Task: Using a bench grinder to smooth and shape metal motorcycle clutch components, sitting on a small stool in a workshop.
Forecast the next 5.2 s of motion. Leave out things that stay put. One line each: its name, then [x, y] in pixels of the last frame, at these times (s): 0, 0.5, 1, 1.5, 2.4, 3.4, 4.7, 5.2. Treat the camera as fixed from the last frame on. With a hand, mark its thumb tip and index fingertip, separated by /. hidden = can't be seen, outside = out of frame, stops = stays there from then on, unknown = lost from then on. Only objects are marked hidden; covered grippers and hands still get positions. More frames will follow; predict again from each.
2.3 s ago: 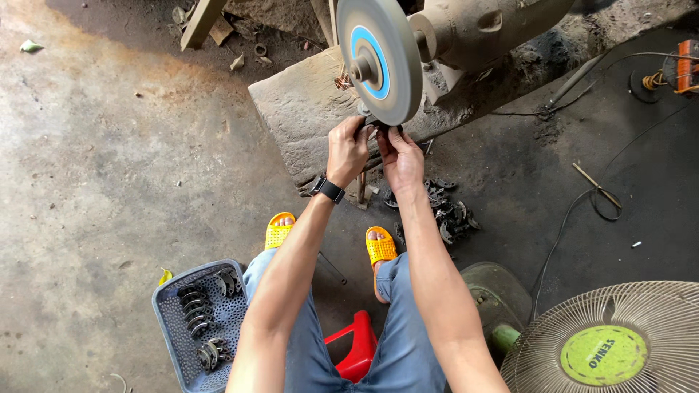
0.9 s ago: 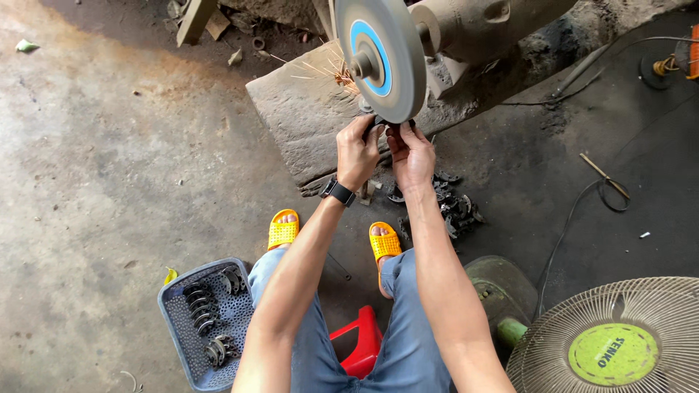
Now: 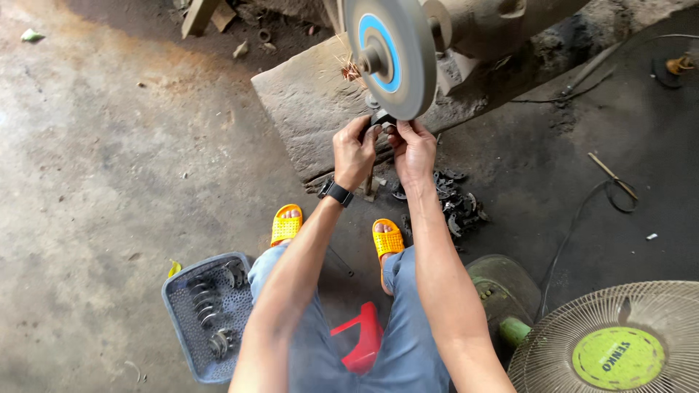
curved metal clutch shoe: [382, 119] [365, 116] [382, 119] [380, 116] [362, 118] [388, 117] [376, 119] [382, 124]
left hand: [379, 128]/[376, 124] [357, 134]/[356, 129] [378, 132]/[377, 127] [373, 129]/[373, 124] [352, 131]/[348, 122] [384, 123]/[380, 118] [372, 136]/[370, 131] [375, 146]/[373, 141]
right hand: [398, 119]/[398, 113] [377, 120]/[375, 119] [397, 119]/[395, 116] [393, 118]/[392, 114] [374, 126]/[371, 123] [402, 121]/[400, 120] [388, 116]/[385, 116] [394, 124]/[393, 126]

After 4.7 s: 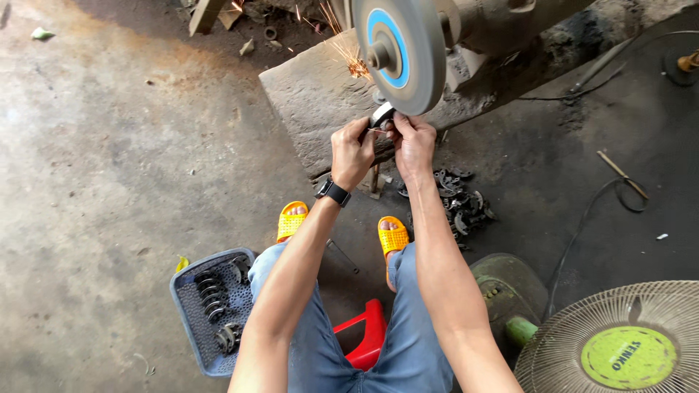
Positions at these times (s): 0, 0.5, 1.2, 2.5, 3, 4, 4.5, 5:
curved metal clutch shoe: [382, 114] [388, 119] [377, 112] [364, 111] [382, 116] [379, 116] [378, 111] [387, 117]
left hand: [379, 131]/[377, 126] [382, 141]/[380, 137] [368, 134]/[371, 126] [353, 134]/[351, 125] [376, 138]/[375, 134] [375, 132]/[374, 126] [373, 126]/[372, 120] [382, 136]/[381, 128]
right hand: [395, 111]/[392, 111] [401, 119]/[400, 121] [388, 113]/[386, 113] [374, 116]/[373, 115] [396, 116]/[394, 115] [396, 114]/[394, 115] [396, 111]/[393, 113] [403, 119]/[402, 118]

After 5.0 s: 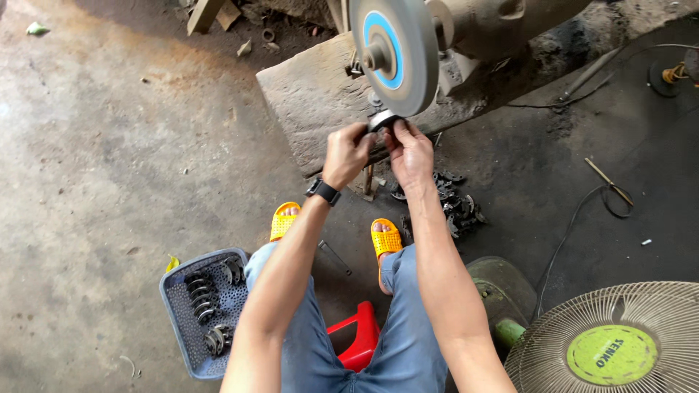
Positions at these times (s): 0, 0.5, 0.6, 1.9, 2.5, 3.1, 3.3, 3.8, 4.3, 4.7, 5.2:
curved metal clutch shoe: [382, 119] [385, 118] [392, 117] [374, 124] [391, 119] [361, 121] [372, 120] [378, 113] [362, 118] [371, 114] [362, 115]
left hand: [377, 137]/[377, 129] [383, 132]/[382, 126] [391, 124]/[392, 119] [363, 139]/[360, 129] [388, 131]/[387, 126] [350, 141]/[349, 130] [361, 139]/[360, 130] [372, 127]/[373, 119] [350, 140]/[348, 128] [361, 138]/[362, 129] [349, 138]/[349, 128]
right hand: [397, 121]/[396, 120] [404, 114]/[401, 116] [416, 113]/[412, 115] [385, 127]/[383, 126] [408, 115]/[405, 116] [373, 126]/[370, 124] [380, 124]/[379, 121] [393, 118]/[391, 116] [369, 123]/[368, 119] [378, 115]/[376, 114] [370, 119]/[368, 117]

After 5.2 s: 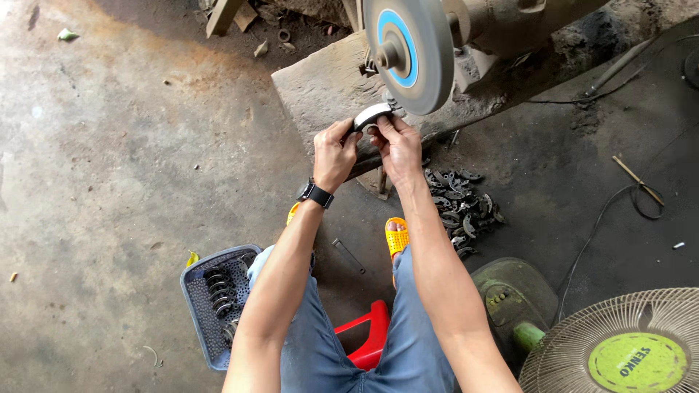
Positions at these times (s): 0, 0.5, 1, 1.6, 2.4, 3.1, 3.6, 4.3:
curved metal clutch shoe: [372, 114] [379, 113] [371, 121] [415, 120] [387, 126] [403, 118] [392, 125] [358, 223]
left hand: [359, 136]/[360, 127] [372, 133]/[372, 125] [360, 138]/[359, 128] [404, 126]/[405, 126] [378, 149]/[378, 140] [396, 130]/[394, 123] [380, 144]/[379, 135] [364, 264]/[361, 244]
right hand: [381, 118]/[379, 115] [391, 117]/[389, 116] [381, 125]/[380, 122] [424, 125]/[421, 126] [395, 128]/[392, 125] [419, 118]/[417, 115] [403, 124]/[404, 120] [366, 212]/[362, 209]

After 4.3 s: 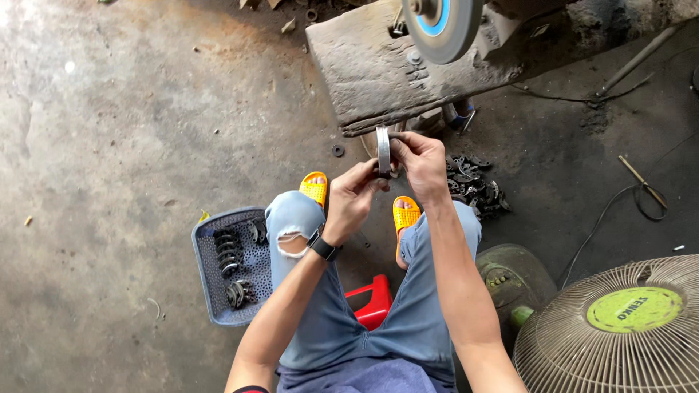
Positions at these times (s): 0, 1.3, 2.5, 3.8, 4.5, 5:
curved metal clutch shoe: [383, 151] [415, 68] [406, 68] [398, 66] [435, 71] [416, 73]
left hand: [387, 184]/[386, 163] [407, 86]/[407, 84] [395, 86]/[394, 79] [388, 81]/[386, 69] [434, 76]/[432, 65] [404, 87]/[403, 77]
right hand: [390, 146]/[386, 143] [425, 70]/[423, 71] [413, 74]/[413, 74] [407, 72]/[406, 72] [453, 74]/[451, 75] [425, 75]/[424, 74]

